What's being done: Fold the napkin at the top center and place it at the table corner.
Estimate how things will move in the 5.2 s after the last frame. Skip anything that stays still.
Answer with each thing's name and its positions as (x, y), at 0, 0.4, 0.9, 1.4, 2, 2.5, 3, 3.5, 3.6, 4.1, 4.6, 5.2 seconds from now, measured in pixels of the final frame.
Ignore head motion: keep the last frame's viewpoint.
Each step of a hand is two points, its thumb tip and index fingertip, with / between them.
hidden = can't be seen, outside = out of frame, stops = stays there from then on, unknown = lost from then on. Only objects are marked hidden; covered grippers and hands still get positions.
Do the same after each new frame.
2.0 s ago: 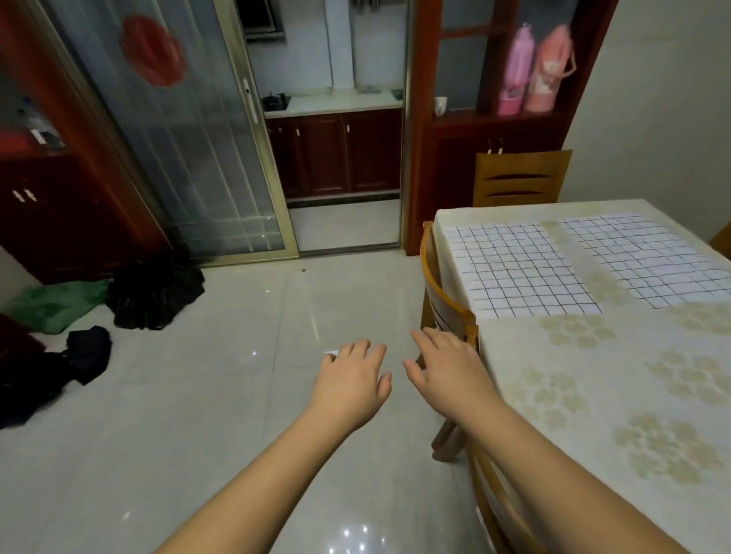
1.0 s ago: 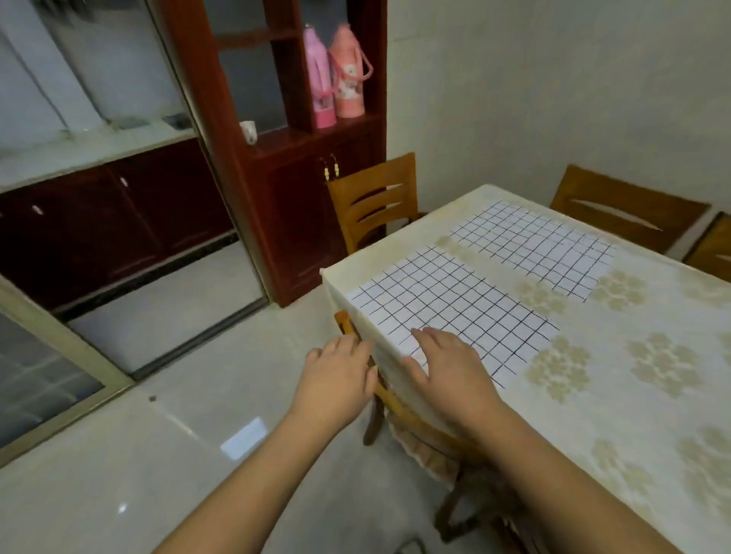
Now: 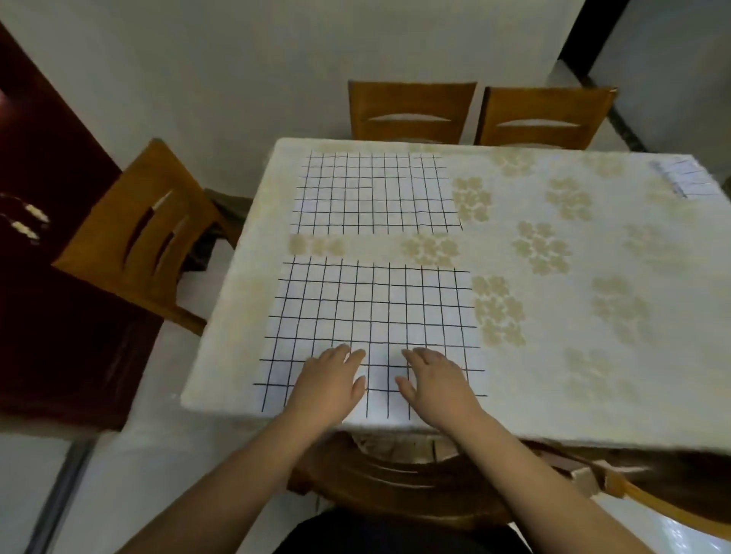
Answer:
white grid-patterned napkin: (371, 332) (371, 332) (371, 332) (371, 332) (371, 333) (369, 329) (370, 325) (368, 307) (366, 296) (372, 297) (372, 333) (371, 339)
left hand: (364, 372)/(364, 341) (353, 367)/(359, 338) (312, 345)/(318, 319) (295, 334)/(298, 327) (293, 331)/(294, 328) (288, 327)/(293, 323) (290, 316)/(291, 319) (274, 296)/(285, 283) (265, 284)/(279, 263) (264, 321)/(277, 313) (311, 375)/(317, 362) (354, 383)/(363, 358)
right hand: (398, 374)/(404, 346) (411, 374)/(410, 348) (443, 354)/(438, 337) (437, 341)/(439, 337) (440, 337)/(443, 336) (433, 338)/(437, 336) (445, 332)/(439, 324) (457, 296)/(456, 292) (461, 281)/(457, 277) (463, 338)/(452, 332) (408, 382)/(413, 368) (379, 403)/(382, 372)

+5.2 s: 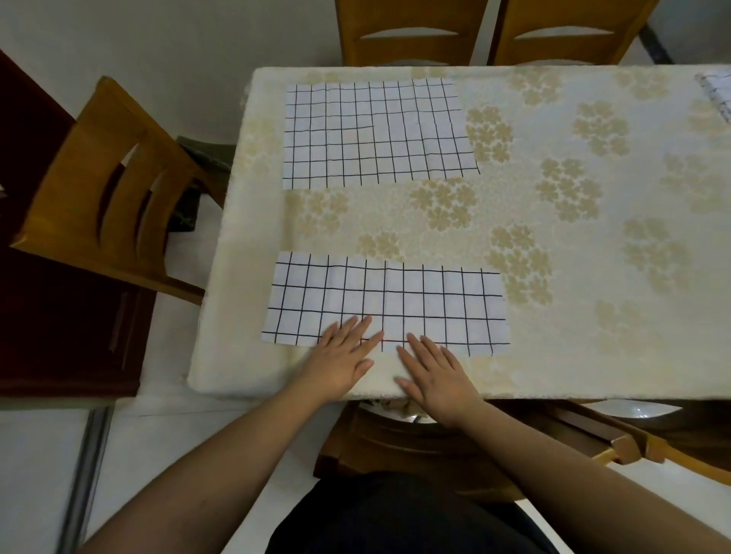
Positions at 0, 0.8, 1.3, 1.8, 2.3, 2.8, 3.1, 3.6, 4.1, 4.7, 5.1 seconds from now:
white grid-patterned napkin: (385, 304) (385, 304) (385, 304) (387, 308) (395, 315) stops
left hand: (372, 357)/(380, 328) (396, 358)/(408, 332) (393, 357)/(407, 333) (395, 368)/(407, 354) (405, 367)/(412, 361) (404, 352)/(412, 321) (390, 355)/(387, 322) (341, 355)/(338, 322) (302, 356)/(294, 322) (352, 320)/(376, 293) (337, 328)/(334, 297)
right hand: (401, 376)/(401, 342) (459, 374)/(480, 368) (508, 347)/(518, 339) (508, 349)/(507, 360) (516, 368)/(520, 359) (443, 360)/(447, 331) (403, 368)/(409, 343) (440, 377)/(456, 342) (453, 356)/(482, 336) (383, 333)/(388, 311) (441, 329)/(458, 299)

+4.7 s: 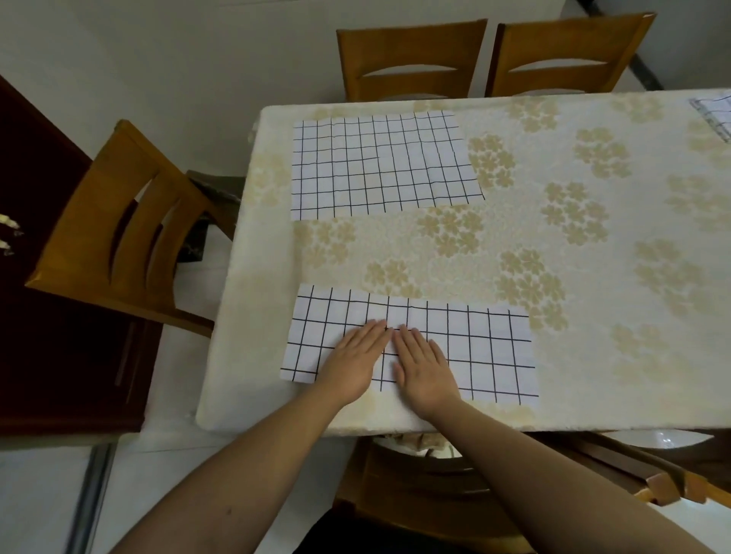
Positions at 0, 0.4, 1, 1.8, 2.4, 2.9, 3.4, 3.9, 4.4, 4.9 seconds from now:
white grid-patterned napkin: (409, 343) (409, 343) (409, 343) (413, 347) (397, 339) (405, 334) (432, 322) (414, 264) (412, 301) (413, 344)
left hand: (364, 351)/(387, 322) (348, 359)/(344, 327) (356, 380)/(350, 349) (398, 405)/(411, 390) (367, 392)/(378, 373) (348, 336)/(359, 326) (369, 290)/(370, 279) (367, 238)/(366, 223) (361, 321)/(360, 317) (364, 346)/(367, 338)
right hand: (396, 363)/(400, 340) (456, 358)/(471, 326) (469, 349)/(477, 329) (412, 308)/(421, 296) (412, 296)/(408, 289) (438, 295)/(431, 275) (474, 269)/(467, 258) (479, 243)/(480, 230) (466, 327)/(468, 319) (462, 366)/(462, 351)

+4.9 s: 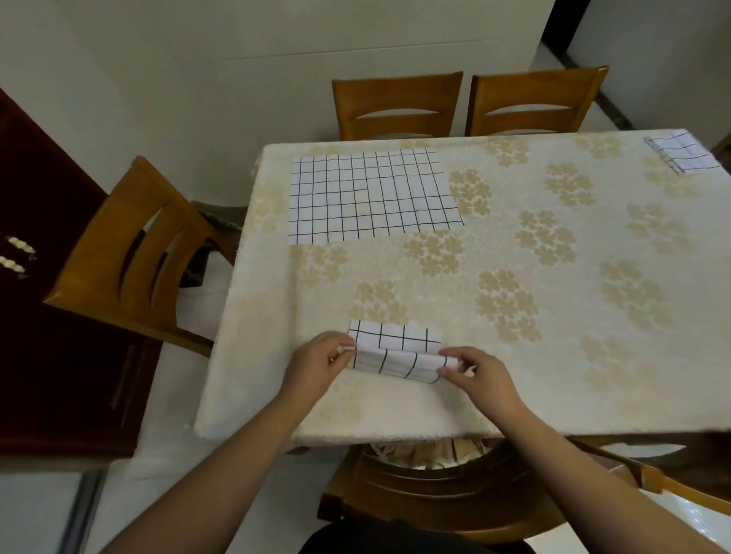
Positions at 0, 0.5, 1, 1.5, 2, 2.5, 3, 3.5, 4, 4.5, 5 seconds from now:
white grid-patterned napkin: (396, 352) (403, 249) (410, 328) (412, 335) (412, 335) (412, 335) (412, 335) (412, 335) (416, 337) (422, 337) (415, 333)
left hand: (351, 353)/(354, 346) (348, 241)/(357, 231) (363, 377)/(370, 372) (375, 362)/(379, 337) (391, 376)/(387, 345) (394, 329)/(390, 308) (387, 317)/(382, 293) (356, 319)/(357, 324) (374, 343)/(367, 346) (381, 340)/(376, 343) (369, 334)/(370, 333)
right hand: (440, 370)/(439, 357) (461, 254)/(460, 248) (456, 388)/(441, 379) (419, 365)/(418, 344) (430, 372)/(439, 345) (408, 328)/(412, 307) (426, 311)/(431, 288) (462, 336)/(463, 330) (454, 356)/(457, 359) (459, 336)/(467, 329) (457, 333)/(455, 317)

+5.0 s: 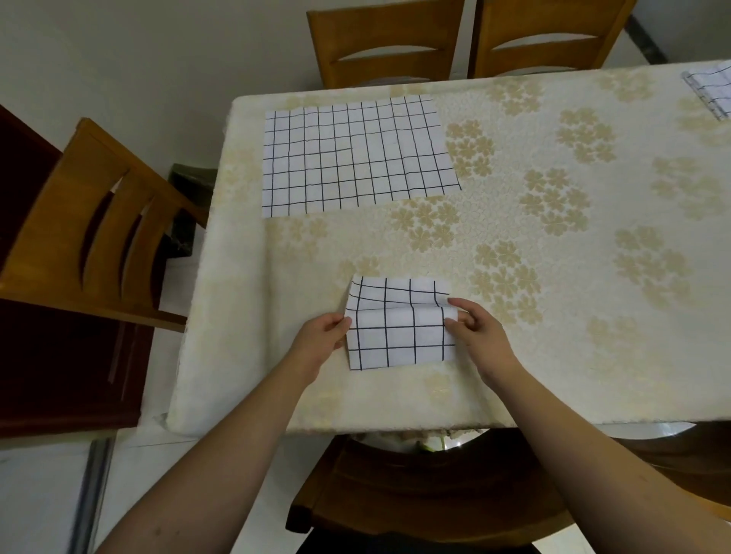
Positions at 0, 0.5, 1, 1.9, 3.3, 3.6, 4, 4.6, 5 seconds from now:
white grid-patterned napkin: (400, 321) (400, 280) (399, 317) (396, 330) (388, 339) stops
left hand: (349, 322)/(351, 320) (351, 298)/(351, 292) (349, 332)/(350, 338) (344, 347)/(344, 348) (347, 352)/(337, 332) (365, 345)/(373, 322) (371, 359)/(367, 328) (364, 349)/(364, 319) (350, 338)/(333, 311)
right hand: (446, 321)/(444, 303) (449, 300)/(448, 292) (446, 336)/(438, 337) (439, 339)/(446, 326) (394, 352)/(395, 322) (389, 343)/(390, 316) (391, 352)/(396, 319) (393, 347)/(398, 316) (443, 342)/(454, 315)

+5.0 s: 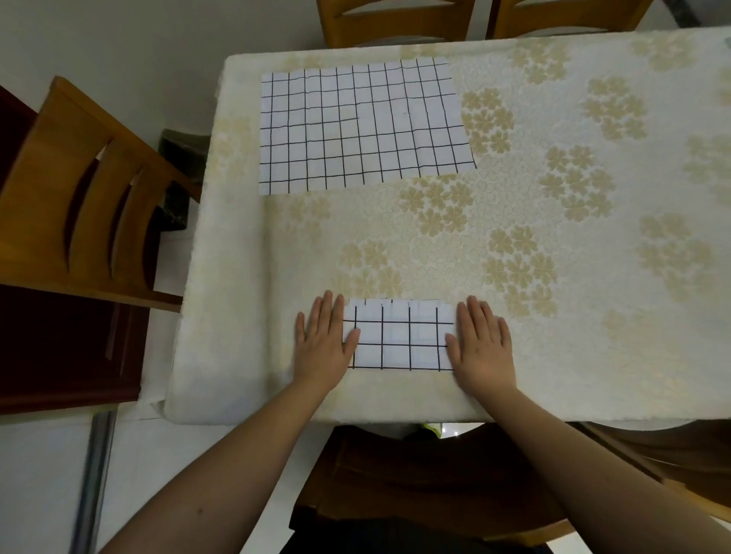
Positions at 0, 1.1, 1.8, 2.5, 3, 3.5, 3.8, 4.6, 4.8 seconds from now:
white grid-patterned napkin: (397, 335) (397, 322) (398, 321) (405, 323) (407, 332) (431, 347) (457, 370) (602, 524) outside
left hand: (354, 328)/(337, 298) (362, 337)/(362, 316) (352, 349)/(364, 342) (356, 332)/(363, 322) (355, 328)/(361, 323) (368, 325)/(373, 324) (397, 352)/(397, 338) (528, 436)/(529, 437) (615, 496)/(611, 496)
right hand: (452, 334)/(465, 305) (441, 327)/(462, 306) (430, 335)/(437, 292) (438, 333)/(436, 319) (441, 337)/(433, 331) (474, 337)/(463, 343) (497, 361)/(489, 359) (682, 550)/(657, 520) outside

